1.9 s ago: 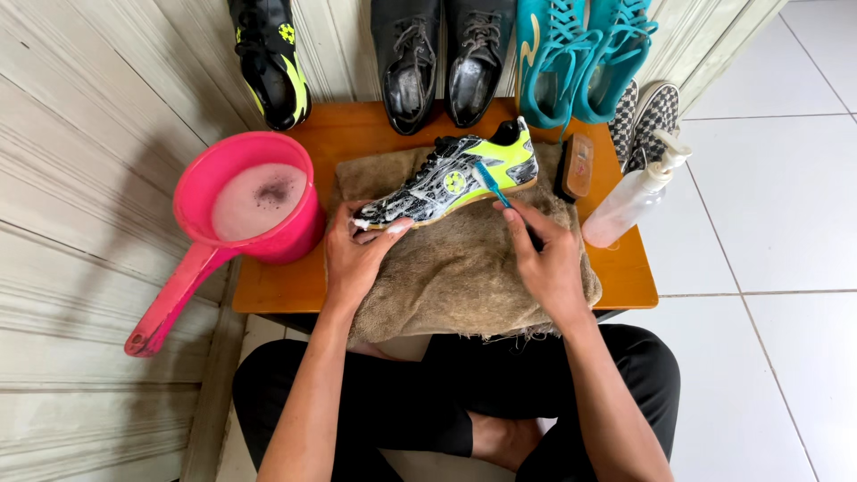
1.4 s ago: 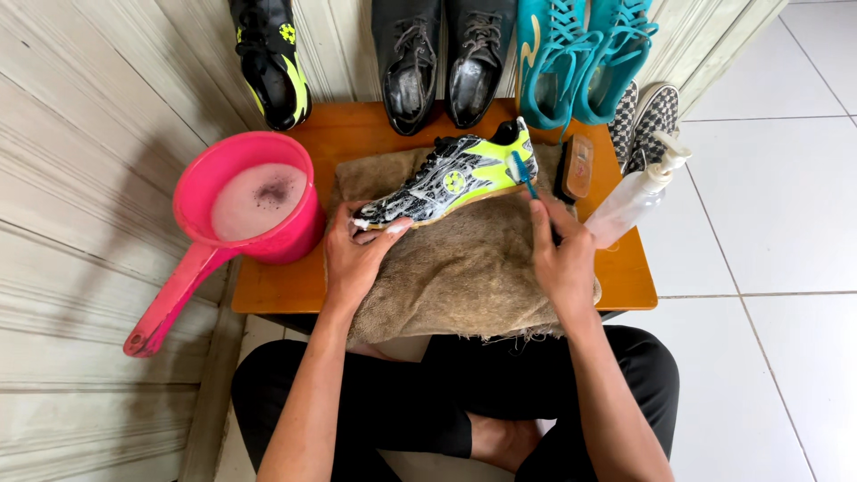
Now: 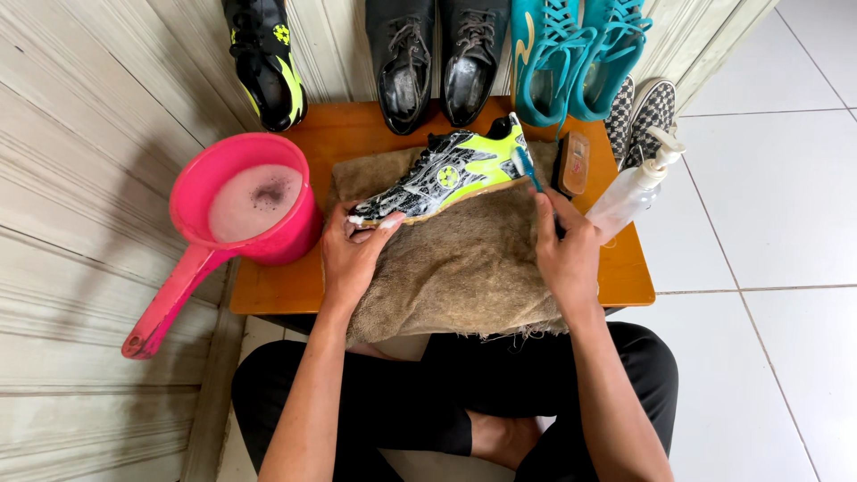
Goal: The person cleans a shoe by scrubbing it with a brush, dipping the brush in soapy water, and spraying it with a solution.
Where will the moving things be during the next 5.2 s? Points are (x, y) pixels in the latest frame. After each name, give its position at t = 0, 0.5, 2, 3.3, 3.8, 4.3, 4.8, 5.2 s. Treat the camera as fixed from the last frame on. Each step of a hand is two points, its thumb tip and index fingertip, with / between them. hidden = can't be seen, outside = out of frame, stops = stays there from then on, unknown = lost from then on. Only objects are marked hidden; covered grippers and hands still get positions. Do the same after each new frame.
blue toothbrush: (540, 189) (540, 188) (545, 190) (522, 191) (543, 186) (537, 185) (521, 193) (538, 185)
right hand: (540, 201)/(529, 194) (545, 201)/(529, 195) (548, 200)/(534, 194) (528, 205)/(520, 184) (547, 200)/(535, 177) (540, 203)/(528, 183) (524, 206)/(511, 187) (543, 199)/(528, 181)

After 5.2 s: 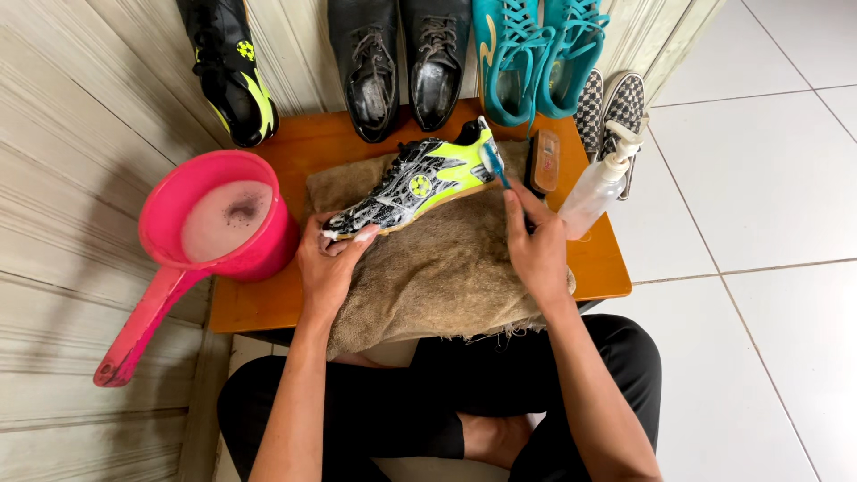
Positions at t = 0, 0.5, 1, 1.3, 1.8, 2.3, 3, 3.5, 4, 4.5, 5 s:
blue toothbrush: (506, 183) (491, 193) (498, 189) (495, 190) (503, 187) (474, 201) (475, 192) (463, 170) (435, 219) (404, 232) (367, 238)
left hand: (380, 226)/(350, 214) (381, 227)/(350, 213) (381, 228)/(349, 214) (382, 229)/(350, 216) (382, 228)/(350, 214) (384, 232)/(351, 218) (382, 232)/(350, 216) (383, 232)/(346, 215) (375, 224)/(344, 214) (389, 249)/(349, 212) (388, 247)/(352, 210)
right hand: (512, 197)/(497, 180) (500, 206)/(486, 189) (497, 206)/(485, 189) (497, 206)/(482, 189) (507, 205)/(497, 187) (478, 212)/(462, 192) (479, 203)/(469, 187) (467, 182)/(454, 173) (442, 238)/(427, 225) (407, 240)/(397, 233) (382, 247)/(371, 235)

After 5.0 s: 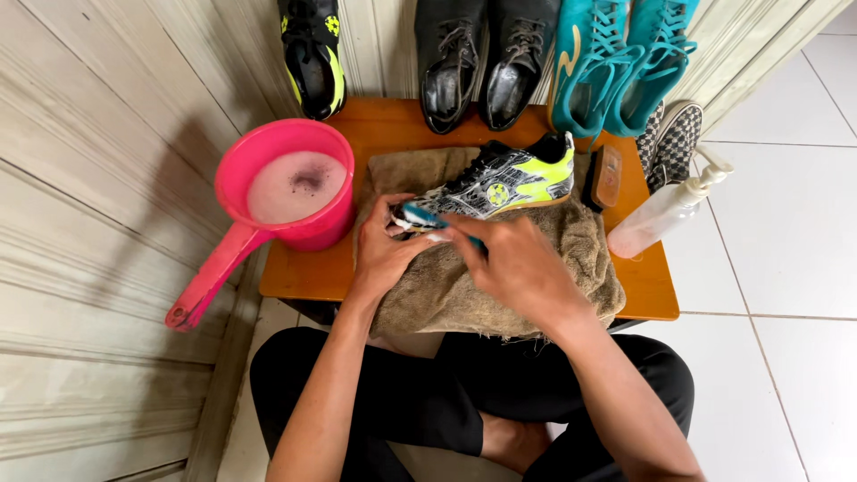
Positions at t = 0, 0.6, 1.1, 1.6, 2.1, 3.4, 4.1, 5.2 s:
blue toothbrush: (443, 225) (444, 218) (527, 207) (512, 221) (523, 216) (544, 194) (533, 210) (557, 198)
right hand: (459, 236)/(445, 223) (458, 229)/(443, 215) (531, 222)/(518, 207) (513, 233)/(497, 228) (525, 229)/(512, 227) (544, 205)/(531, 197) (539, 225)/(524, 214) (558, 215)/(544, 200)

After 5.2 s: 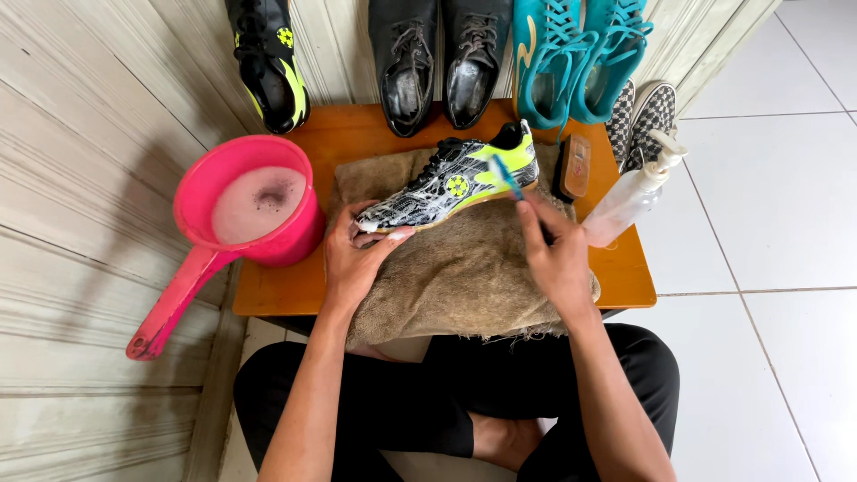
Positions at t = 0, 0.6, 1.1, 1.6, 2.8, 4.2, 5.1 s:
blue toothbrush: (518, 194) (487, 213) (459, 222) (455, 224) (446, 235) (461, 220) (412, 234)
left hand: (415, 237)/(380, 208) (417, 239)/(381, 207) (414, 240)/(382, 202) (402, 240)/(382, 205) stops
right hand: (521, 212)/(505, 198) (488, 225)/(470, 217) (461, 235)/(448, 226) (455, 240)/(445, 232) (449, 250)/(433, 240) (463, 236)/(455, 226) (414, 250)/(406, 246)

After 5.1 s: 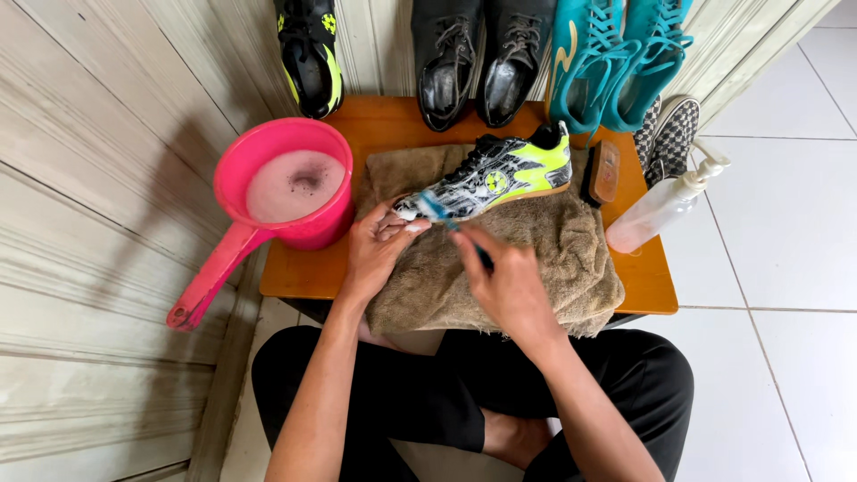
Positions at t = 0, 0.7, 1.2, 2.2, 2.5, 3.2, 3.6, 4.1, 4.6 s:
black and neon yellow soccer shoe: (491, 177) (504, 175) (495, 176) (511, 172) (490, 176) (490, 175) (489, 175) (490, 174) (492, 181)
blue toothbrush: (453, 225) (363, 163) (333, 168) (384, 129) (507, 216) (459, 232) (493, 231) (511, 225) (519, 214)
right hand: (453, 241)/(444, 237) (370, 168)/(364, 158) (335, 171)/(338, 171) (394, 143)/(387, 137) (512, 238)/(503, 217) (465, 254)/(459, 241) (496, 251)/(492, 233) (516, 246)/(513, 230) (524, 234)/(517, 219)

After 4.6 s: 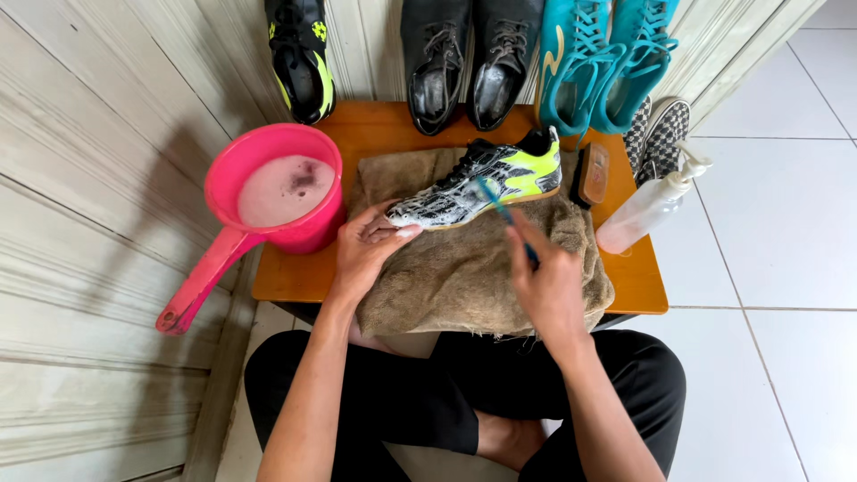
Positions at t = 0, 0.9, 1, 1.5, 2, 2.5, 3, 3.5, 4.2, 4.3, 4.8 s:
black and neon yellow soccer shoe: (481, 183) (485, 203) stops
blue toothbrush: (506, 216) (435, 253) (436, 242) (425, 234) (418, 243) (439, 243) (455, 245) (466, 258) (454, 259) (466, 250) (455, 258)
left hand: (422, 235)/(402, 202) (393, 255)/(398, 212) (395, 257)/(398, 212) (409, 266)/(400, 208) (423, 270)/(402, 212) (424, 270)/(403, 212) (425, 269)/(403, 212) (424, 267)/(402, 212) (414, 261)/(401, 212) (412, 258)/(401, 211) (421, 293)/(387, 243)
right hand: (511, 235)/(505, 220) (442, 272)/(438, 260) (444, 261)/(439, 252) (438, 246)/(425, 238) (440, 250)/(429, 240) (455, 257)/(449, 249) (466, 260)/(458, 247) (476, 277)/(472, 267) (460, 278)/(454, 273) (478, 268)/(474, 256) (464, 273)/(458, 258)

